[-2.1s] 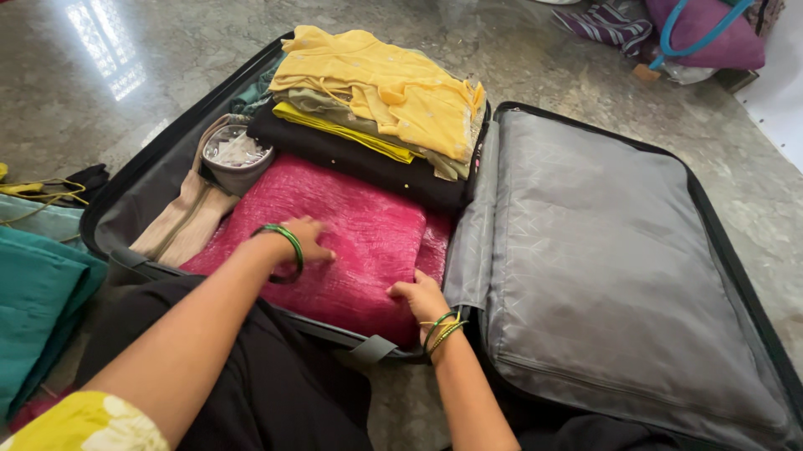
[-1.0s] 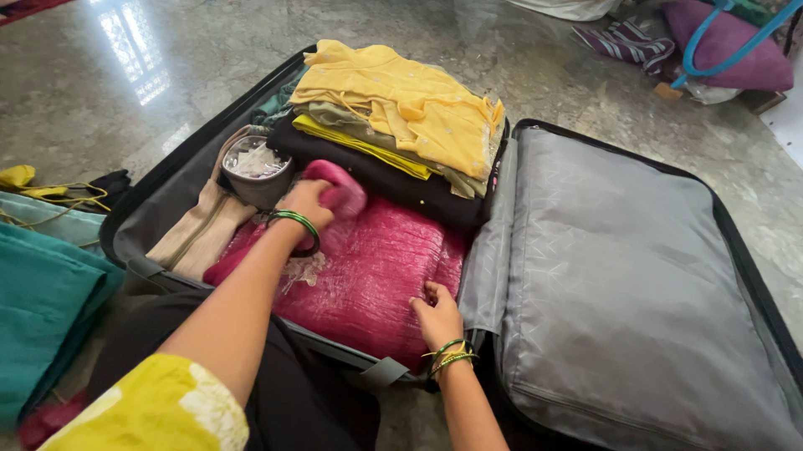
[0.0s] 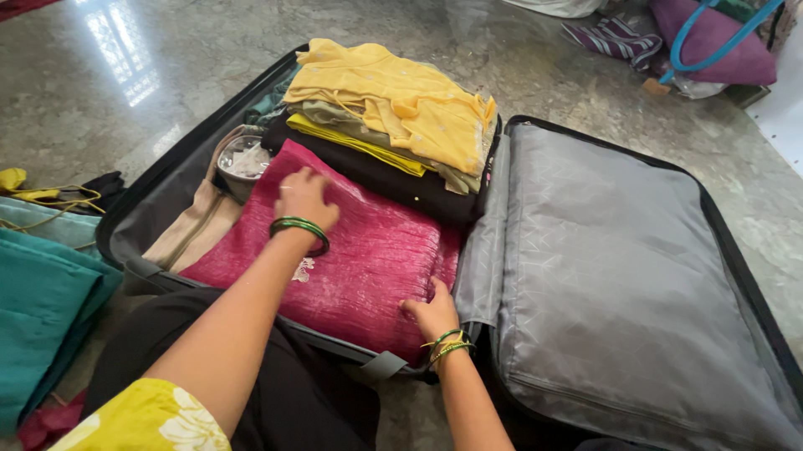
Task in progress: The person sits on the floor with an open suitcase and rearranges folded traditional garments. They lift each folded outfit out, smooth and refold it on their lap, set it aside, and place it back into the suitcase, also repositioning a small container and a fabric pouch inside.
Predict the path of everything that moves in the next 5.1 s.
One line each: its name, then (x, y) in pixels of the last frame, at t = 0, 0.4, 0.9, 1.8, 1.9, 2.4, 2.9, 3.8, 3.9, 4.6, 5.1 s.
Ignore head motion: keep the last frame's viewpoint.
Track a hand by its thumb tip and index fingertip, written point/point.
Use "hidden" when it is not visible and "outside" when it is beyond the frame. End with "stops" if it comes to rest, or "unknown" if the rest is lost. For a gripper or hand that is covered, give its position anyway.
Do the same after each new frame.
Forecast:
magenta garment with embroidered lace border: (341, 253) (332, 245) (333, 241) (337, 226) (335, 230) (339, 227) (328, 234) (341, 180) (364, 170) (532, 299) (531, 319)
left hand: (335, 208)/(328, 178) (373, 297)/(387, 247) (368, 256)/(372, 240) (384, 295)/(365, 317) (383, 305)/(355, 313) (319, 193)/(315, 221) (334, 262)/(324, 268) (390, 236)/(387, 197) (407, 245)/(405, 204) (628, 395)/(681, 379) outside/(630, 386)
right hand: (403, 303)/(432, 277) (368, 324)/(372, 256) (377, 349)/(358, 289) (397, 285)/(395, 265) (403, 286)/(396, 262) (399, 291)/(388, 263) (396, 308)/(373, 282) (427, 203)/(417, 198) (446, 201)/(406, 200) (661, 352)/(611, 311) (792, 342)/(743, 328)

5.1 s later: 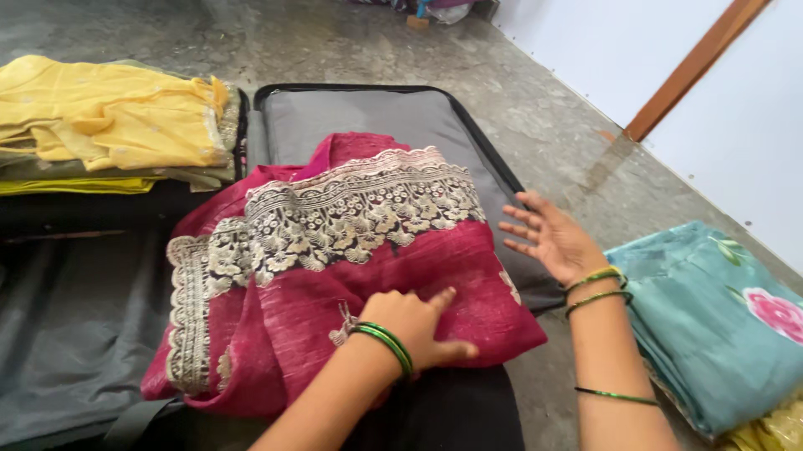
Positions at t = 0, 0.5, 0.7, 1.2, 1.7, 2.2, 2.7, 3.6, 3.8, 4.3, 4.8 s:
magenta garment with embroidered lace border: (345, 276) (333, 276) (323, 282) (326, 278) (326, 275) (332, 282) (343, 282) (388, 275) (378, 274) (350, 282) (357, 282)
left hand: (466, 352)/(445, 288) (370, 246)/(325, 210) (325, 212)/(320, 216) (287, 223)/(309, 223) (343, 220)/(342, 199) (417, 253)/(413, 201) (278, 236)/(257, 194) (259, 280)/(249, 265) (245, 271)/(242, 264) (291, 283)/(247, 217) (264, 226)/(273, 226)
right hand: (531, 196)/(510, 199) (424, 236)/(406, 204) (369, 306)/(341, 291) (423, 211)/(440, 187) (438, 215)/(448, 202) (445, 179)/(432, 186) (432, 200)/(445, 192) (298, 232)/(300, 184) (328, 180)/(314, 152) (439, 169)/(445, 150) (466, 209)/(490, 206)

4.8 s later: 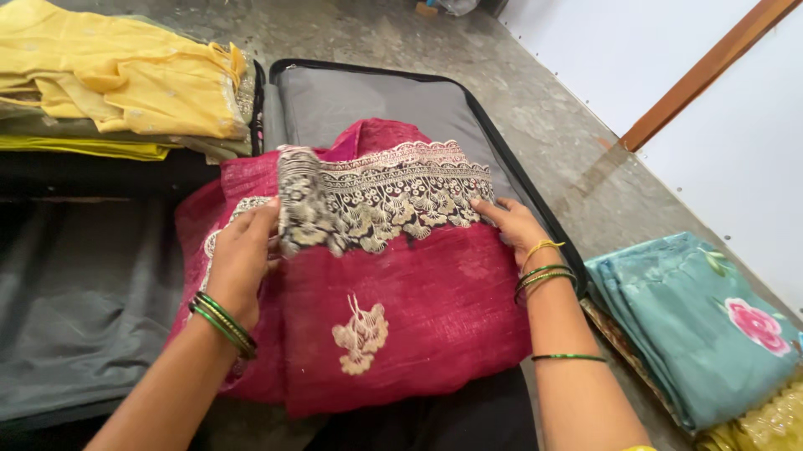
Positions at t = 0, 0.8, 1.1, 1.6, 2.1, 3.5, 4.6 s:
magenta garment with embroidered lace border: (364, 269) (371, 272) (359, 254) (354, 265) (345, 279) (344, 267) (318, 254)
left hand: (280, 206)/(284, 206) (331, 214)/(327, 172) (277, 206)/(275, 163) (346, 244)/(325, 193) (318, 197)/(310, 188) (317, 209)/(269, 196) (232, 167)/(198, 147)
right hand: (475, 204)/(496, 202) (487, 175)/(471, 188) (468, 192)/(458, 199) (433, 198)/(432, 170) (342, 259)/(329, 202) (343, 227)/(339, 211) (458, 240)/(454, 215)

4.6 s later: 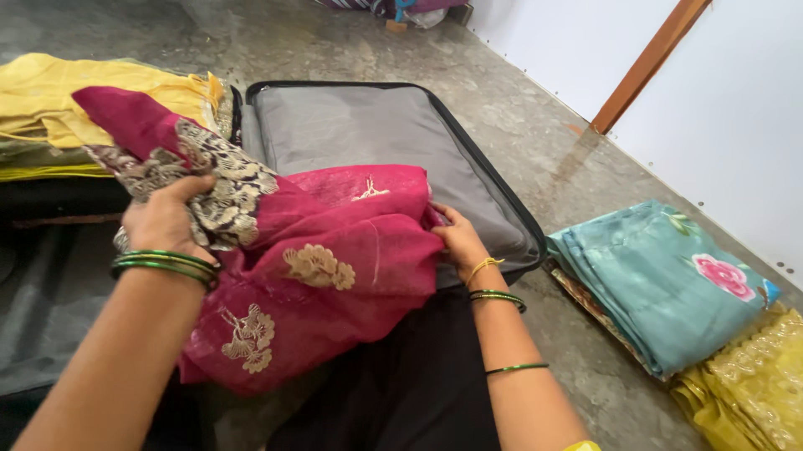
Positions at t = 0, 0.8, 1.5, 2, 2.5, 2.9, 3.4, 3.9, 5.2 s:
magenta garment with embroidered lace border: (301, 251) (213, 171) (168, 89) (314, 110) (374, 12) (380, 210) stops
left hand: (212, 175)/(183, 162) outside outside outside outside (232, 251)/(200, 259) (349, 295)/(365, 247) (260, 273)/(244, 216) (249, 247)/(282, 249)
right hand: (434, 228)/(430, 207) (401, 203)/(407, 201) (436, 59)/(442, 42) (540, 2)/outside (625, 59)/(669, 19) (549, 288)/(554, 278) (546, 286)/(552, 278) (570, 284)/(606, 275) (380, 162)/(348, 168)

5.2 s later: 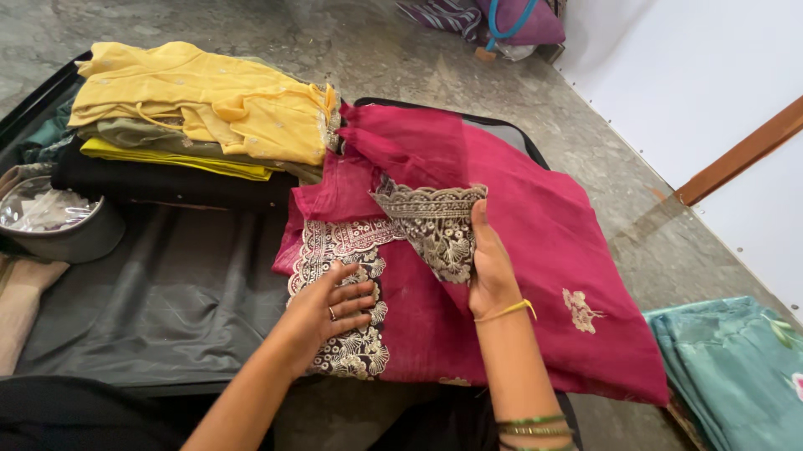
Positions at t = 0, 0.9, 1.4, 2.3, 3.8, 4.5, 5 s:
magenta garment with embroidered lace border: (470, 257) (446, 268) (419, 261) (387, 250) (396, 266) (401, 261) (473, 231)
left hand: (333, 263)/(358, 268) (292, 274)/(282, 249) (417, 310)/(413, 256) (430, 335)/(436, 291) (303, 275)/(320, 290) (320, 271)/(308, 225) (522, 283)/(540, 232)
right hand: (483, 207)/(445, 204) (433, 334)/(446, 285) (626, 390)/(624, 390) (393, 339)/(385, 298) (386, 280)/(388, 221) (440, 264)/(432, 225) (435, 309)/(439, 279)

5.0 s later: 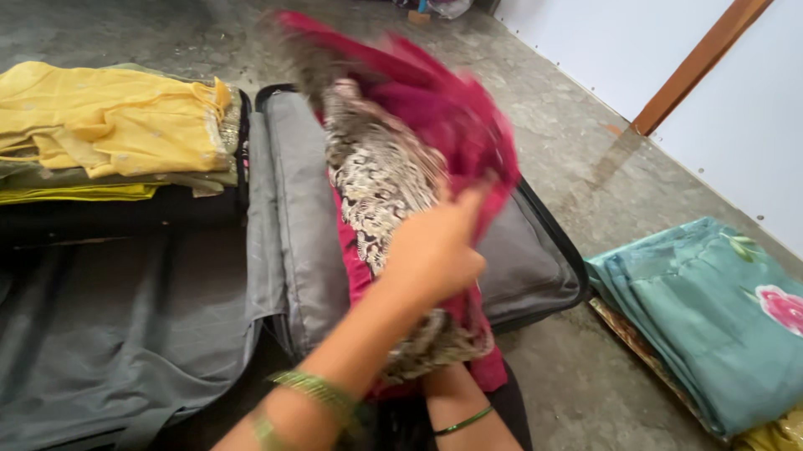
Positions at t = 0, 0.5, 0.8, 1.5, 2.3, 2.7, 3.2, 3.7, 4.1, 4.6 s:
magenta garment with embroidered lace border: (408, 207) (401, 240) (413, 248) (413, 250) (409, 259) (404, 258) (406, 281) (460, 306) (725, 388) outside
left hand: (456, 253)/(468, 196) (464, 254)/(467, 226) (485, 265)/(463, 202) (450, 314)/(452, 301) (448, 199)/(431, 161) (444, 207)/(425, 167) (449, 227)/(438, 182) (490, 203)/(479, 157) (557, 283)/(548, 252) (643, 379)/(668, 345)
right hand: (391, 294)/(391, 262) (393, 322)/(397, 283) (503, 352)/(479, 320) (426, 224)/(441, 204) (431, 242)/(503, 228) (433, 247)/(475, 238) (436, 269)/(416, 270) (520, 277)/(504, 274) outside/(779, 366) outside

